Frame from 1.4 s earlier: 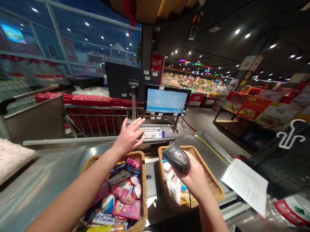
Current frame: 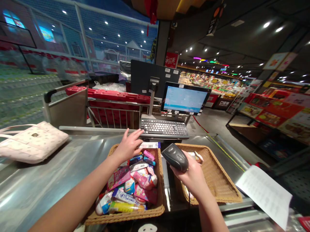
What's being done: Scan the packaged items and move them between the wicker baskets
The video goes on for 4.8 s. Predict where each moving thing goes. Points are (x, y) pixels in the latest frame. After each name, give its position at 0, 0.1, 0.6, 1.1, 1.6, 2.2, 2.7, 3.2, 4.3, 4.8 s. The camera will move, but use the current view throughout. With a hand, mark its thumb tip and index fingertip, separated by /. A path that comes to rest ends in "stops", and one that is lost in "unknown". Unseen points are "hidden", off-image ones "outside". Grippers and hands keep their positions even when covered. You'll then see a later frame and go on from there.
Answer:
black handheld barcode scanner: (175, 157) (173, 158) (170, 159) (206, 162) (232, 165) (232, 161) (228, 159) (223, 158) (215, 157) (200, 156)
short white and blue stationery pack: (149, 146) (146, 151) (143, 163) stops
long white and blue pen pack: hidden hidden hidden hidden hidden hidden (192, 156) (192, 151) (189, 137) (180, 134)
left hand: (141, 148)/(142, 146) (138, 153)/(140, 151) (134, 167)/(135, 166) (164, 161)/(165, 158) (195, 167)/(198, 169) (199, 172)/(200, 174) (194, 160)/(195, 163) (191, 151)/(190, 154) (183, 131)/(180, 136) (172, 130)/(169, 135)
right hand: (175, 165)/(174, 153) (173, 165)/(171, 154) (170, 167)/(169, 156) (202, 168)/(203, 161) (228, 171)/(227, 163) (231, 167)/(229, 158) (228, 165)/(225, 156) (223, 165)/(220, 155) (215, 164)/(214, 152) (202, 165)/(199, 152)

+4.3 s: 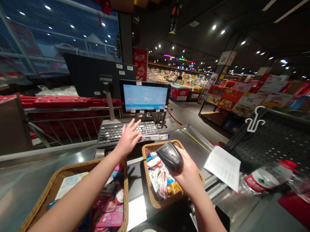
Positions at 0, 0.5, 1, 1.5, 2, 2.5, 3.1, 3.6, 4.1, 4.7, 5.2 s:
black handheld barcode scanner: (170, 157) (155, 161) (144, 162) (132, 167) (123, 172) (130, 172) (182, 155) (192, 152) (194, 151) (194, 151) (190, 152)
long white and blue pen pack: (154, 138) (141, 138) (126, 143) (104, 157) (78, 183) (79, 185) stops
pink pencil pack with barcode: hidden hidden hidden hidden hidden hidden hidden (165, 184) (165, 184) (171, 175) (161, 158)
left hand: (141, 135)/(140, 141) (124, 137)/(124, 143) (105, 145)/(108, 151) (78, 163)/(82, 169) (55, 188)/(59, 195) (72, 187)/(73, 185) (147, 164)/(148, 162) (169, 171)/(171, 173) (163, 176)/(165, 176) (167, 169)/(166, 170) (153, 150)/(152, 154)
right hand: (171, 165)/(170, 151) (157, 170)/(153, 156) (147, 171)/(140, 156) (135, 176)/(128, 162) (126, 181)/(118, 170) (131, 181)/(127, 168) (180, 162)/(180, 155) (190, 159)/(189, 148) (194, 158)/(192, 148) (194, 158)/(192, 150) (189, 159)/(188, 149)

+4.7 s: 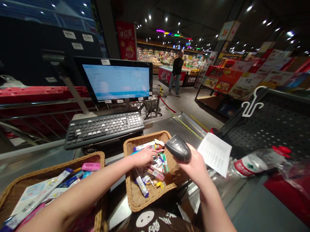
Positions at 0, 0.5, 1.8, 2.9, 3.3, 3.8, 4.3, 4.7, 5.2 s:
black handheld barcode scanner: (178, 148) (171, 151) (156, 155) (127, 165) (114, 170) (91, 183) (73, 198) (67, 207) (117, 183)
pink pencil pack with barcode: (155, 172) (140, 157) (132, 157) (101, 139) (90, 141) (72, 153) (68, 177) (80, 186) hidden
left hand: (151, 164)/(150, 166) (132, 148)/(132, 151) (124, 162)/(123, 161) (86, 148)/(90, 139) (70, 153)/(73, 143) (44, 168)/(47, 159) (34, 195)/(41, 184) (53, 205)/(59, 195) (81, 181)/(88, 168)
right hand: (177, 157)/(176, 146) (169, 159)/(169, 147) (155, 163)/(154, 152) (131, 174)/(123, 157) (119, 182)/(109, 165) (96, 193)/(84, 176) (80, 208)/(64, 194) (74, 218)/(60, 202) (115, 199)/(115, 178)

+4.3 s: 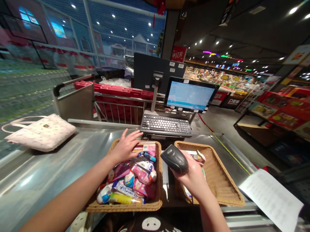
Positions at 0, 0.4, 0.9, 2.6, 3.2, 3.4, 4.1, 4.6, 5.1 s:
black handheld barcode scanner: (174, 159) (171, 163) (198, 165) (250, 170) (254, 173) (254, 172) (239, 159) (210, 152) (199, 151)
pink pencil pack with barcode: (144, 148) (143, 159) hidden (147, 158) stops
yellow and orange packet: hidden hidden hidden (232, 179) (225, 174) (228, 158) (221, 134) (195, 124) (179, 123)
left hand: (138, 150)/(141, 146) (138, 161)/(140, 157) (157, 154)/(160, 148) unknown
right hand: (176, 168)/(172, 155) (173, 172)/(169, 158) (196, 174)/(196, 161) (248, 176)/(247, 166) (252, 180)/(250, 167) (251, 179)/(250, 166) (237, 166)/(238, 152) (212, 159)/(208, 147) (202, 160)/(196, 148)

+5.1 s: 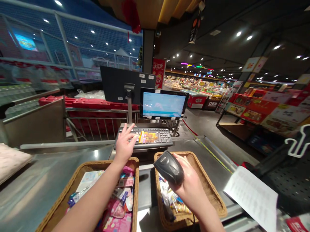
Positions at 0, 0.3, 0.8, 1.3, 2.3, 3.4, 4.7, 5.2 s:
black handheld barcode scanner: (169, 168) (163, 170) (155, 171) (144, 175) (192, 173) (228, 175) (202, 164) (184, 165)
yellow and orange packet: (148, 137) (142, 139) (128, 147) (113, 167) (117, 177) stops
white oval packaged item: hidden hidden hidden hidden hidden hidden (170, 147) (154, 136)
left hand: (137, 136)/(138, 140) (131, 137)/(133, 141) (118, 145)/(120, 149) (106, 163)/(106, 170) (145, 171)/(147, 167) unknown
right hand: (172, 177)/(166, 164) (167, 180)/(160, 164) (158, 182)/(151, 165) (146, 185)/(140, 169) (189, 182)/(190, 174) (227, 184)/(224, 172) (201, 173)/(199, 160) (186, 175)/(180, 159)

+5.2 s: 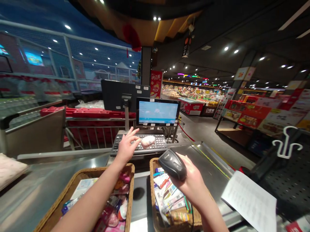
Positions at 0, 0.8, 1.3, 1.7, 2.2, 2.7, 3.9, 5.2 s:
black handheld barcode scanner: (172, 165) (156, 169) (145, 173) (135, 178) (127, 192) (120, 213) (179, 159) (181, 159)
white oval packaged item: (148, 140) (131, 144) (118, 155) (111, 171) (108, 199) (110, 206) hidden hidden
left hand: (140, 140)/(140, 144) (122, 144)/(123, 148) (109, 155)/(110, 158) (101, 170)/(103, 175) (99, 195)/(97, 203) (99, 221)/(96, 231) (162, 195)/(167, 195) unknown
right hand: (174, 174)/(169, 159) (158, 177)/(153, 163) (147, 183)/(143, 168) (137, 188)/(132, 175) (126, 203)/(125, 186) (122, 230)/(117, 209) (180, 167)/(181, 165) (181, 167)/(181, 166)

